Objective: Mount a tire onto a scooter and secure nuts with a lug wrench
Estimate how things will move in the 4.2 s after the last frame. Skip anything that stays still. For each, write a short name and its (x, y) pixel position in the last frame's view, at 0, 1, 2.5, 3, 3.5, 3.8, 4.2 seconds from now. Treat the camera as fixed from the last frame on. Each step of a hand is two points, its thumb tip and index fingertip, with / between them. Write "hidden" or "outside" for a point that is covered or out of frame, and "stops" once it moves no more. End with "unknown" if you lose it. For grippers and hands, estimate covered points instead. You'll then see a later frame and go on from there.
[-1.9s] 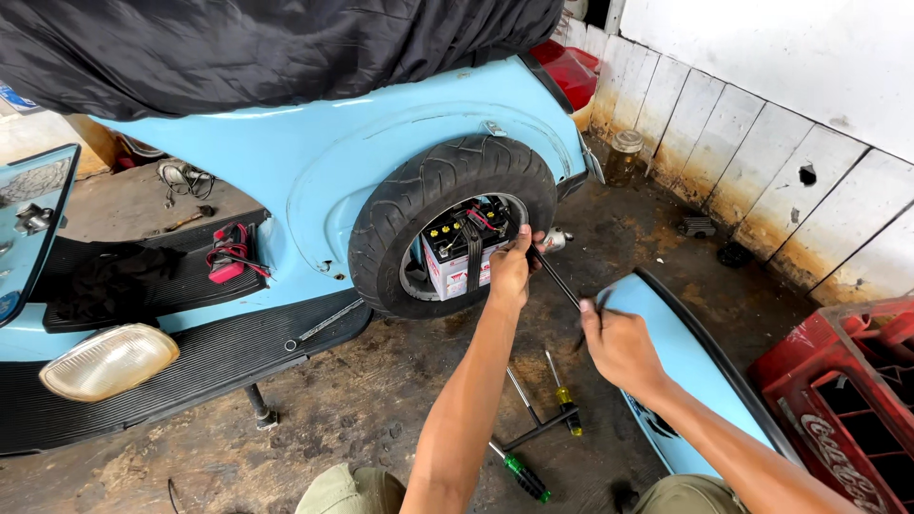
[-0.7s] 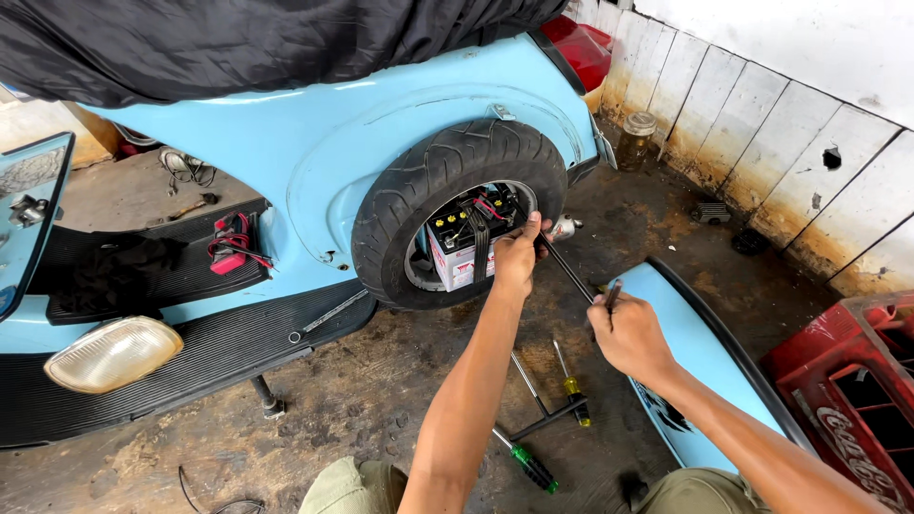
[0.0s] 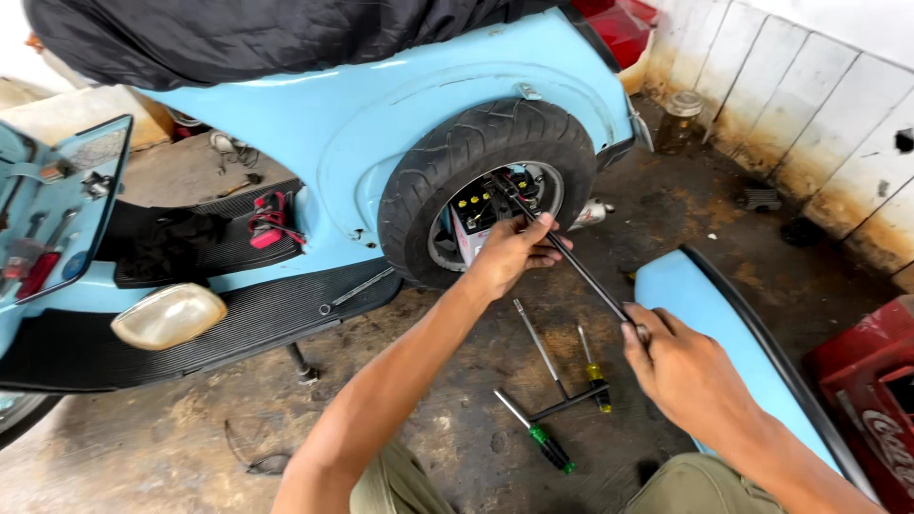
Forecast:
black T-handle lug wrench: (583, 271) (515, 281) (505, 294) (509, 292) stops
left hand: (547, 213)/(556, 229) (484, 217)/(496, 233) (485, 232)/(495, 244) (487, 226)/(495, 238) (435, 186)/(420, 186) (436, 203)/(419, 197) (420, 291)/(421, 298)
right hand: (626, 338)/(623, 311) (537, 316)/(530, 322) (516, 341)/(529, 371) (523, 358)/(525, 310) (514, 366)/(541, 331) (517, 365)/(546, 335) (521, 361)/(548, 334)

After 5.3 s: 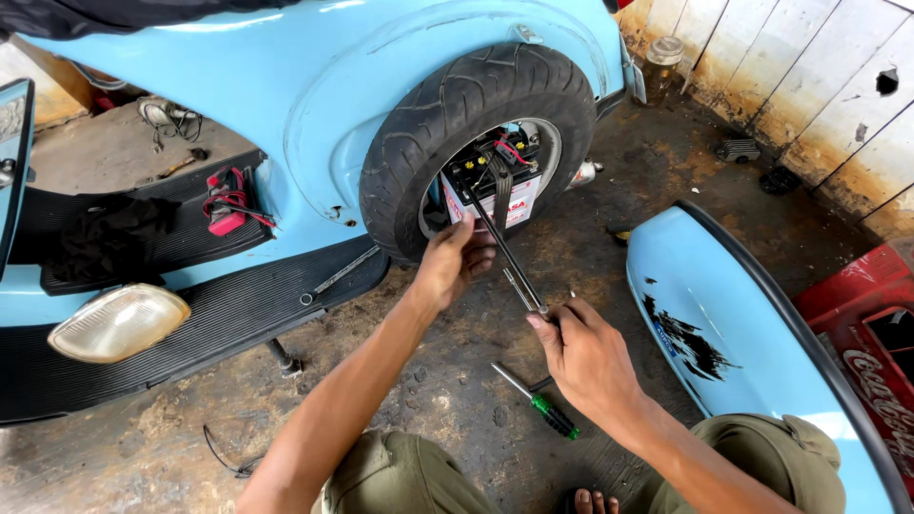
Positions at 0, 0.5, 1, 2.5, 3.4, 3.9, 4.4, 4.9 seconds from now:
left hand: (465, 213)/(492, 225) (493, 252)/(514, 244) (505, 257)/(519, 249) (490, 228)/(513, 231) (495, 231)/(515, 234) (495, 224)/(517, 230) stops
right hand: (533, 323)/(547, 323) (552, 300)/(528, 356) (533, 352)/(560, 301) (560, 318)/(561, 362) (582, 311)/(539, 364) (523, 347)/(557, 308) (599, 295)/(537, 334) (501, 308)/(517, 269)

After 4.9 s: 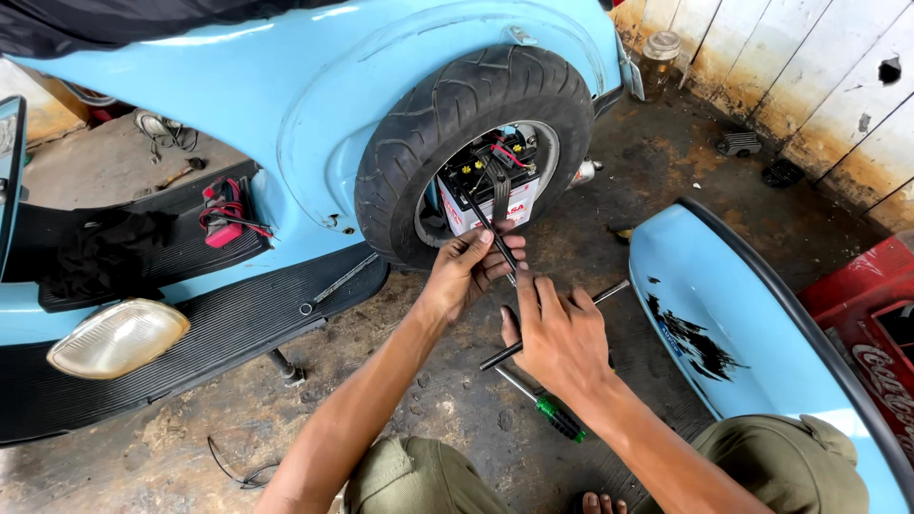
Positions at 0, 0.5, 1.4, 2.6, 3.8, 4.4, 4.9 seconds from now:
left hand: (488, 228)/(510, 227) (482, 212)/(502, 220) (486, 208)/(499, 221) stops
right hand: (502, 309)/(518, 269) (521, 300)/(518, 266) (547, 326)/(529, 271) (559, 281)/(521, 284) (529, 293)/(516, 267) (536, 290)/(520, 267) (577, 285)/(620, 237)

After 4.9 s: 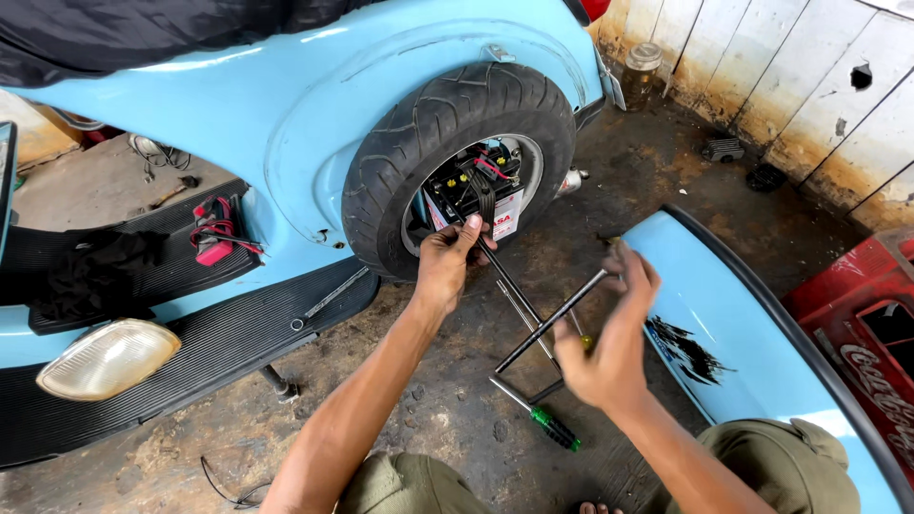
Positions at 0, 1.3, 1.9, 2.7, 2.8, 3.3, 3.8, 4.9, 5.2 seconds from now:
black T-handle lug wrench: (508, 281) (501, 274) (502, 278) (528, 385) (520, 394) (481, 422) (487, 411) stops
left hand: (476, 216)/(486, 229) (471, 218)/(485, 230) (473, 221)/(485, 235) (527, 375)/(534, 392) (514, 383)/(523, 399) (472, 411)/(470, 421) (476, 267)/(466, 267) (477, 222)/(452, 190) (476, 218)/(453, 186)
right hand: (561, 295)/(602, 247) (510, 312)/(499, 274) (508, 321)/(499, 275) (590, 448)/(562, 439) (560, 449)/(543, 446) (511, 452)/(498, 436) (521, 165)/(507, 160) (504, 205)/(518, 183) (501, 209)/(515, 191)

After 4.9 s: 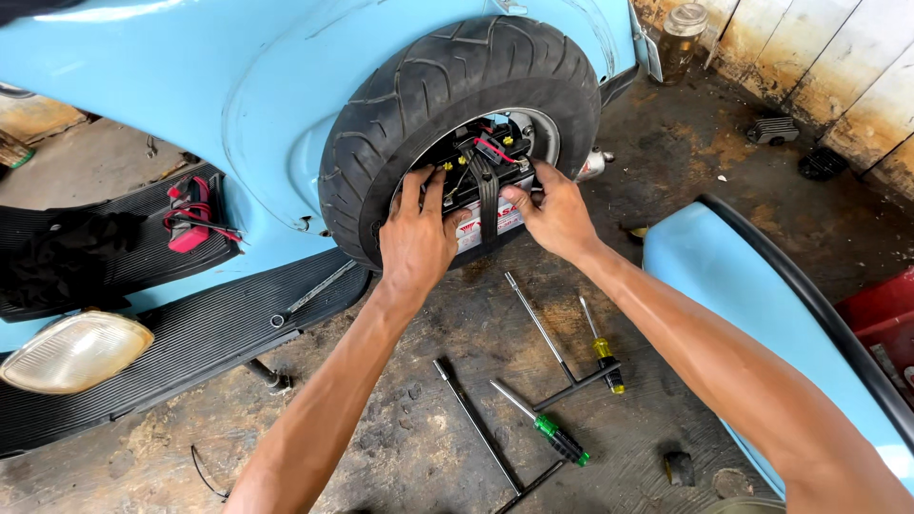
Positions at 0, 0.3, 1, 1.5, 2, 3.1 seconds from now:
left hand: (468, 212)/(439, 173) (467, 207)/(439, 169) (412, 148)/(330, 98) (382, 174)/(314, 138) (377, 178)/(313, 139) (366, 186)/(315, 162)
right hand: (502, 191)/(521, 165) (497, 197)/(515, 175) (433, 236)/(538, 177) (430, 232)/(536, 177) (487, 205)/(544, 163) (581, 108)/(594, 98)

